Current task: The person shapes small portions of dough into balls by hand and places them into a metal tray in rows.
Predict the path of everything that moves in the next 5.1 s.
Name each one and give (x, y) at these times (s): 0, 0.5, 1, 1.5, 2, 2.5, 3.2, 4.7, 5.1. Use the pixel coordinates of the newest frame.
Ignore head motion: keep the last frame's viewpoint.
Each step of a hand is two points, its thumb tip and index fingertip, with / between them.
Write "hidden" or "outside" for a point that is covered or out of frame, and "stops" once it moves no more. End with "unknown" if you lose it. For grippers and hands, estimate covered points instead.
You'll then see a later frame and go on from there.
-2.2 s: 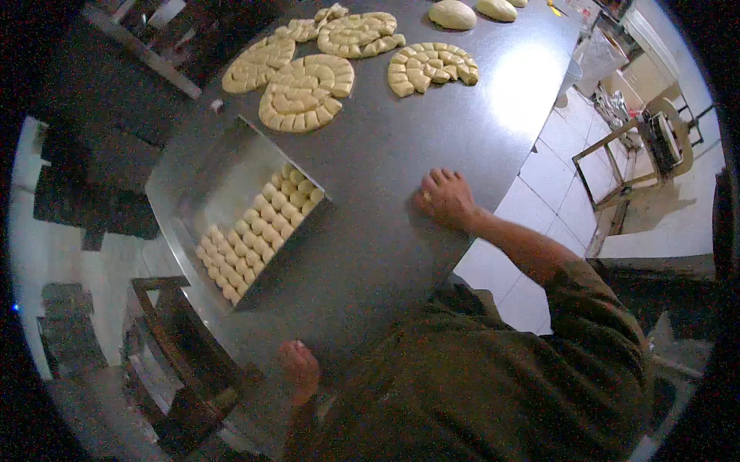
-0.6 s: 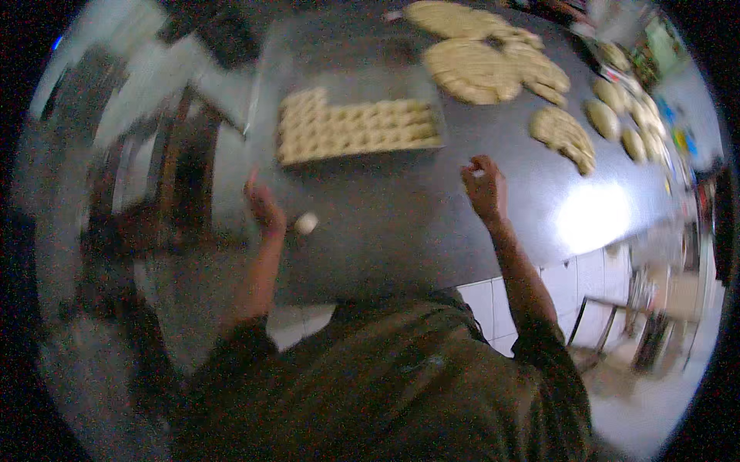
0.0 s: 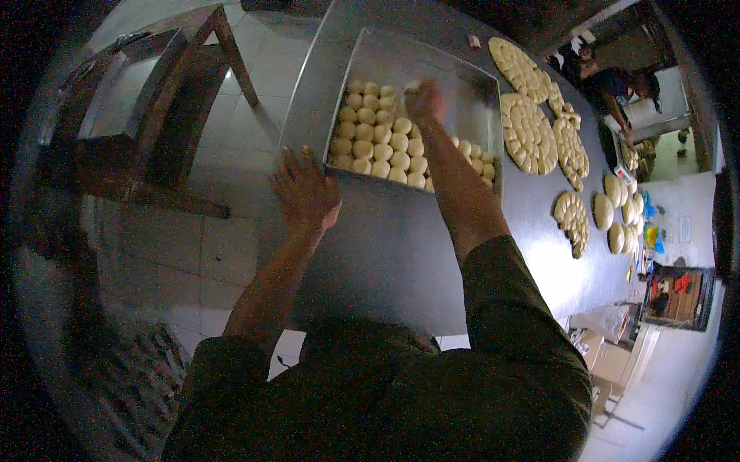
small dough ball: (416, 100) (412, 104) (408, 107) (403, 111) stops
small dough ball: hidden hidden (568, 238) (483, 283) (487, 263) (440, 254) (388, 294) (356, 262) (349, 239)
small dough ball: hidden hidden (568, 237) (465, 270) (479, 259) (433, 249) (462, 261) (478, 259) (493, 253)
small dough piece: hidden hidden (564, 231) (468, 257) (473, 239) (531, 227) stops
left hand: (326, 176)/(301, 148) (292, 193)/(277, 172) (337, 227)/(310, 198) (455, 247)/(447, 243) (442, 249)/(444, 254) (426, 228)/(423, 221) (386, 281)/(378, 271) (345, 247)/(341, 243) (343, 212)/(337, 209)
right hand: (404, 85)/(421, 82) (546, 197)/(544, 200) (572, 229)/(567, 235) (477, 266)/(476, 253) (475, 254)/(479, 253) (485, 260)/(512, 247) (447, 253)/(460, 246) (478, 244)/(483, 240) (489, 239)/(493, 237)

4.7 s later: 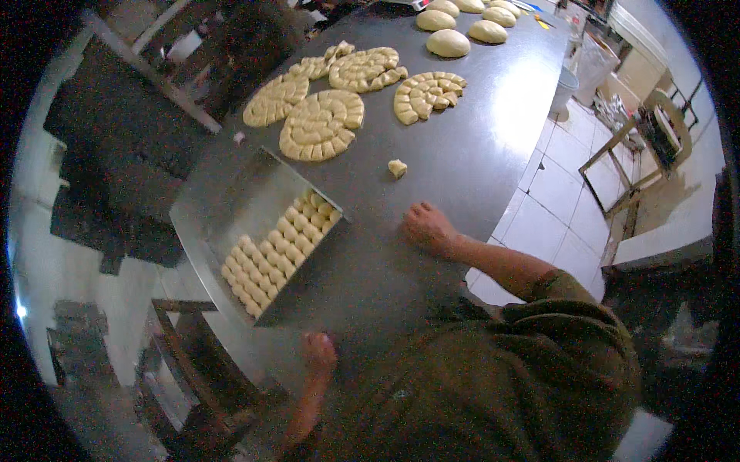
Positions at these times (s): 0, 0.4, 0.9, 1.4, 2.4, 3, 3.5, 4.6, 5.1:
small dough ball: (321, 344) (308, 336) (308, 331) (247, 212) hidden (255, 227) stops
small dough ball: (421, 224) (420, 209) (364, 241) (263, 207) hidden (261, 235) stops
small dough piece: (397, 169) (397, 169) (397, 169) (397, 169) (447, 118) (448, 247) (438, 182) (415, 159) (425, 182)
small dough ball: hidden hidden hidden hidden (438, 107) (345, 356) (318, 341) (303, 329) (322, 332)
left hand: (324, 336)/(322, 335) (305, 320)/(302, 321) (249, 352)/(239, 357) (288, 318)/(262, 331) (309, 332)/(285, 339) (360, 350)/(349, 336) (319, 332)/(313, 330) (298, 316)/(298, 319) (326, 319)/(313, 312)
right hand: (406, 217)/(407, 209) (404, 206)/(405, 201) (357, 249)/(347, 234) (250, 219)/(254, 203) (430, 114)/(437, 116) (444, 258)/(434, 241) (427, 191)/(433, 179) (404, 167)/(405, 158) (417, 181)/(416, 175)

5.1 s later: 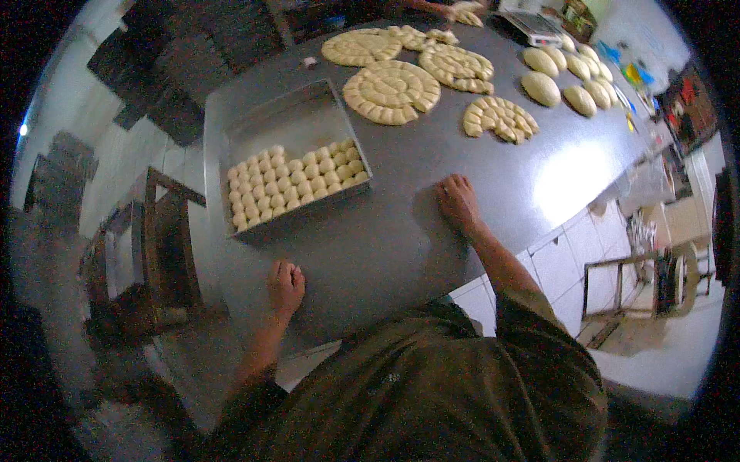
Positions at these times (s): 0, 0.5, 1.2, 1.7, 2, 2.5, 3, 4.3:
small dough piece: (451, 194) (287, 288) hidden hidden hidden (291, 156) hidden hidden
small dough ball: (289, 277) (284, 278) (284, 198) (288, 146) stops
small dough ball: hidden hidden hidden (465, 127) (483, 168) (313, 264) (303, 313) (294, 272)
small dough ball: hidden hidden hidden (477, 127) (486, 181) (428, 218) (433, 259) (443, 190)
left hand: (298, 267)/(289, 255) (249, 252)/(222, 249) (249, 247)/(225, 247) (250, 264)/(226, 265) (269, 265)/(243, 265) (314, 239)/(314, 243) (316, 307)/(310, 295) (295, 256)/(290, 259)
right hand: (444, 189)/(447, 183) (283, 283)/(287, 269) (314, 131)/(327, 95) (459, 127)/(471, 122) (482, 173)/(485, 172) (408, 225)/(411, 211) (418, 265)/(419, 253) (437, 187)/(439, 183)

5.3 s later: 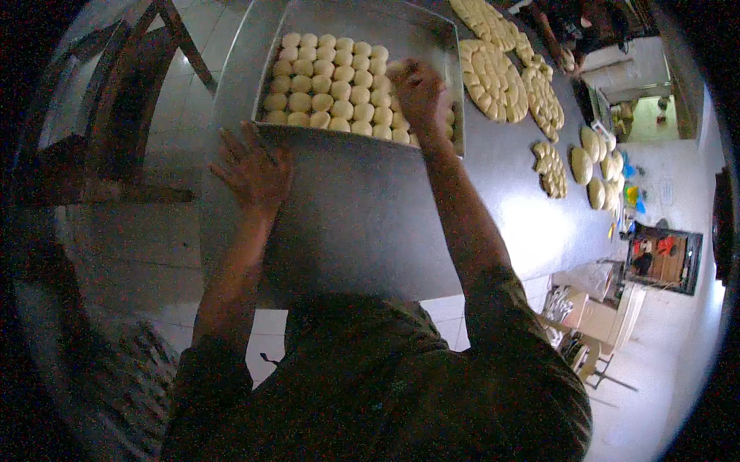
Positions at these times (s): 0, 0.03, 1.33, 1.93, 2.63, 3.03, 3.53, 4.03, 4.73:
small dough ball: (397, 70) (414, 59) hidden hidden (414, 65) stops
small dough ball: (409, 81) (424, 69) hidden hidden (413, 78) stops
small dough ball: hidden hidden (529, 180) (379, 211) (320, 207) (327, 173) (326, 229) (303, 175) (421, 67)
small dough ball: hidden hidden (552, 202) (418, 214) (489, 203) (487, 179) (475, 204) (502, 208) (495, 215)
left hand: (278, 147)/(243, 126) (280, 145)/(245, 123) (302, 180)/(268, 153) (380, 203)/(381, 196) (330, 196)/(327, 187) (334, 180)/(327, 172) (337, 214)/(328, 207) (340, 167)/(335, 165) (270, 146)/(243, 126)
right hand: (383, 82)/(396, 73) (393, 73)/(407, 67) (546, 194)/(544, 201) (423, 221)/(422, 214) (465, 208)/(478, 198) (472, 181)/(482, 175) (467, 186)/(472, 183) (492, 197)/(496, 194) (479, 206)/(481, 203)

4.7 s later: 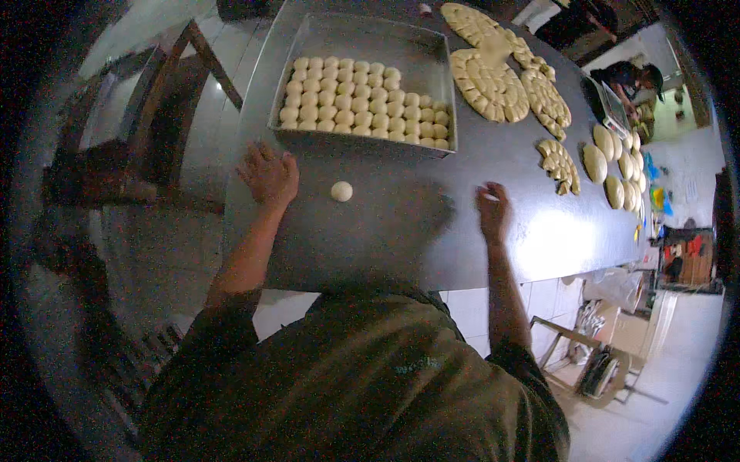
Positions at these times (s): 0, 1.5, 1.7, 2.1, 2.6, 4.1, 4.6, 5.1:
small dough ball: (489, 199) (394, 85) stops
small dough ball: hidden (558, 182) (560, 171) (551, 192) (372, 200) (316, 173) (299, 217) (327, 174)
small dough ball: hidden (564, 187) (565, 177) (547, 201) (447, 178) (487, 178) (471, 201) (499, 194)
left hand: (282, 161)/(257, 145) (287, 178)/(251, 173) (284, 176)/(252, 168) (300, 176)/(270, 165) (362, 187)/(355, 182) (332, 175)/(326, 170) (326, 203)/(321, 195) (343, 176)/(336, 168)
right hand: (474, 193)/(477, 191) (560, 176)/(562, 182) (559, 165)/(560, 173) (544, 190)/(545, 201) (445, 187)/(447, 185) (473, 176)/(482, 172) (470, 187)/(475, 184) (489, 186)/(494, 185)

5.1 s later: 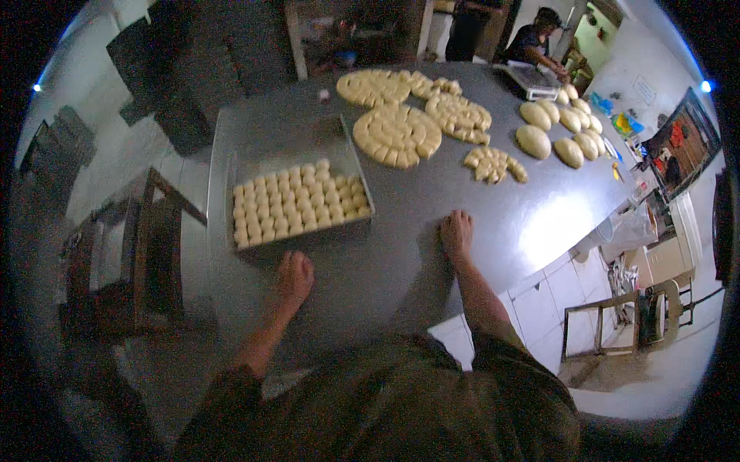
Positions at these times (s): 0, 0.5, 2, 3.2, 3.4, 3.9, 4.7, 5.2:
small dough ball: (296, 269) (298, 287) (332, 164) stops
small dough ball: (454, 229) (309, 292) (334, 173) stops
small dough ball: hidden hidden (492, 180) (282, 335) (301, 278) (278, 339) (279, 307) (344, 187)
small dough ball: hidden hidden (501, 181) (442, 289) (447, 227) (441, 253) (439, 224) (349, 190)
left hand: (308, 267)/(301, 261) (255, 269)/(231, 259) (277, 279)/(250, 268) (313, 306)/(308, 299) (306, 285)/(304, 281) (287, 311)/(281, 308) (241, 277)/(220, 267) (251, 267)/(225, 265)
right hand: (444, 226)/(449, 222) (298, 292)/(303, 277) (491, 182)/(499, 188) (430, 278)/(435, 271) (434, 234)/(443, 226) (427, 243)/(430, 236) (435, 226)/(436, 224) (330, 202)/(334, 194)

